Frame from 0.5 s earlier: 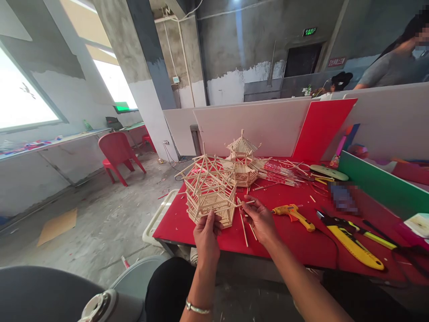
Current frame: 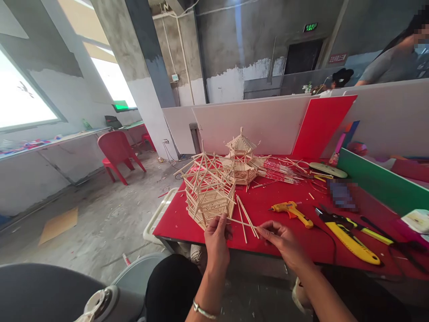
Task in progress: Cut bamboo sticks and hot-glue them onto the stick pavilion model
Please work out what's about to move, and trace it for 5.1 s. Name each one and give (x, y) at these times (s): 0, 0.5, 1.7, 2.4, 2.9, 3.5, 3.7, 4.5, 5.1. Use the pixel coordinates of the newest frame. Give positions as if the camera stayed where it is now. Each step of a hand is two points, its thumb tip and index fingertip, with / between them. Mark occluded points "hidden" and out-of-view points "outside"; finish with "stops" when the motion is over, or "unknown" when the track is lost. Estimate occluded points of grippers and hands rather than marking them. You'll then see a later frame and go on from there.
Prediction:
yellow and black cutting pliers: (367, 232) (367, 232) (357, 224) (353, 201) (311, 229) (269, 224) (264, 223) (269, 220) (269, 220)
long bamboo stick: (244, 224) (260, 248) (248, 217) (247, 214) (237, 214) (231, 214) (229, 216) (253, 250) (259, 242)
left hand: (228, 215)/(228, 220) (239, 217)/(240, 218) (253, 223)/(250, 222) (251, 219)/(249, 219) (238, 219)/(237, 219) (232, 225)/(232, 234) (232, 225)/(234, 227) (242, 219)/(239, 219) (244, 217)/(243, 218)
right hand: (259, 228)/(260, 230) (267, 244)/(261, 247) (357, 224)/(354, 223) (347, 201)/(342, 195) (317, 227)/(281, 226) (264, 233)/(273, 217) (261, 233)/(272, 218) (257, 228)/(256, 216) (257, 243)/(251, 230)

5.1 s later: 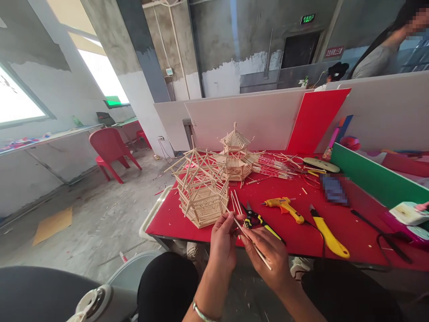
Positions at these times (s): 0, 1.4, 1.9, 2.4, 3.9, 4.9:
yellow and black cutting pliers: (257, 220) (257, 220) (257, 220) (257, 220) (267, 250) (256, 244)
long bamboo stick: (249, 240) (253, 235) (253, 236) (252, 238) (229, 216) (239, 222)
left hand: (235, 214)/(234, 215) (228, 207)/(230, 206) (227, 207)/(230, 205) (228, 206)/(229, 205) (233, 218)/(233, 222) (238, 226)/(237, 240)
right hand: (247, 241)/(241, 227) (250, 234)/(242, 224) (249, 235)/(242, 225) (261, 231)/(260, 217) (269, 260)/(242, 252) (267, 273)/(249, 229)

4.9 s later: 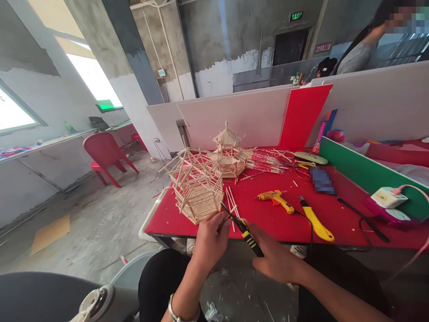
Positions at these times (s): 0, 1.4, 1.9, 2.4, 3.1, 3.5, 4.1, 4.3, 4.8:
yellow and black cutting pliers: (245, 233) (253, 236) (259, 233) (264, 215) (280, 218) stops
long bamboo stick: (229, 215) (240, 215) (237, 215) (229, 215) (227, 198) (227, 199) (226, 203) stops
short bamboo stick piece: hidden hidden hidden hidden (245, 206) (247, 201) (227, 209) (227, 209) (222, 204)
left hand: (229, 218)/(228, 231) (238, 220)/(233, 236) (235, 217)/(237, 230) (232, 217)/(234, 221) (230, 213)/(235, 209) unknown
right hand: (258, 260)/(241, 221) (269, 267)/(251, 224) (278, 257)/(256, 227) (261, 220)/(259, 203) (244, 205)/(241, 203) (251, 202)/(248, 199) (254, 213)/(250, 209) (270, 218)/(273, 206) (281, 199)/(284, 198)

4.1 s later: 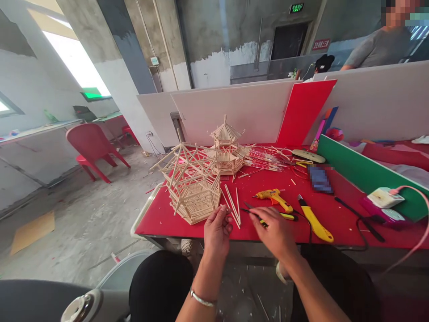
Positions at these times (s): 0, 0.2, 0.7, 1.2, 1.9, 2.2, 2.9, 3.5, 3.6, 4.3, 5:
yellow hot glue gun: (273, 196) (273, 196) (273, 190) (252, 195) (239, 194) (239, 193) (238, 194) (239, 193) (239, 193) (242, 194) (245, 196)
short bamboo stick piece: (226, 210) (225, 210) (220, 205) (215, 201) stops
left hand: (228, 207)/(225, 207) (228, 208)/(225, 206) (222, 203)/(220, 206) (216, 199)/(214, 200) stops
right hand: (253, 214)/(250, 210) (269, 218)/(272, 206) (280, 198)/(282, 197) (243, 208)/(253, 204) (236, 205)/(241, 202) (237, 204)/(240, 201) (238, 204)/(241, 202) (240, 204)/(241, 201) (240, 204)/(242, 201) (241, 205)/(244, 204) (243, 208)/(248, 205)

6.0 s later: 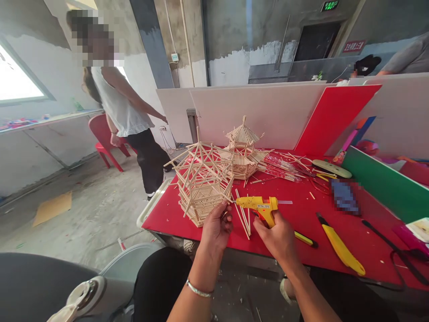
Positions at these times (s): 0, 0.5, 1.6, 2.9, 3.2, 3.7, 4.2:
yellow hot glue gun: (262, 207) (262, 207) (265, 208) (266, 209) (266, 209) (298, 198) (289, 199)
short bamboo stick piece: (227, 204) (227, 204) (227, 204) (228, 204) (228, 204) (230, 221) hidden
left hand: (227, 201)/(225, 203) (227, 201)/(225, 203) (227, 203)/(226, 204) (228, 202)/(226, 204) (229, 203)/(226, 205) (237, 220)/(237, 222) (252, 210)/(254, 212)
right hand: (257, 218)/(262, 217) (258, 218)/(262, 218) (258, 218)/(264, 218) (260, 220)/(266, 220) (260, 220)/(266, 220) (289, 205)/(296, 208) (284, 201)/(293, 209)

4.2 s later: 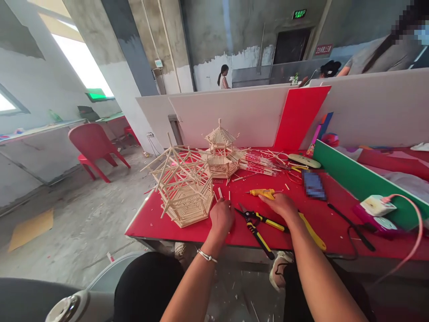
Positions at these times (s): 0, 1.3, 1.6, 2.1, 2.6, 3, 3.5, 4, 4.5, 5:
yellow hot glue gun: (265, 193) (265, 199) (265, 199) (265, 199) (265, 199) (265, 199) (263, 196) (264, 191) (236, 208) (234, 209)
short bamboo stick piece: hidden hidden hidden (152, 190) (141, 192) (170, 228) (204, 227) (195, 220) stops
left hand: (230, 207)/(233, 209) (196, 239)/(201, 237) (181, 237)/(187, 233) (157, 195)/(160, 194) (152, 192)/(152, 192) (171, 228)/(168, 227) (208, 225)/(204, 222) (200, 220)/(197, 217) (198, 221)/(195, 220) (196, 225)/(197, 223)
right hand: (260, 195)/(268, 202) (212, 225)/(206, 213) (207, 227)/(204, 217) (207, 230)/(203, 222) (220, 230)/(214, 224) (257, 221)/(262, 212) (264, 199)/(269, 203) (268, 204)/(268, 205) (226, 221)/(239, 217) (233, 220)/(239, 212)

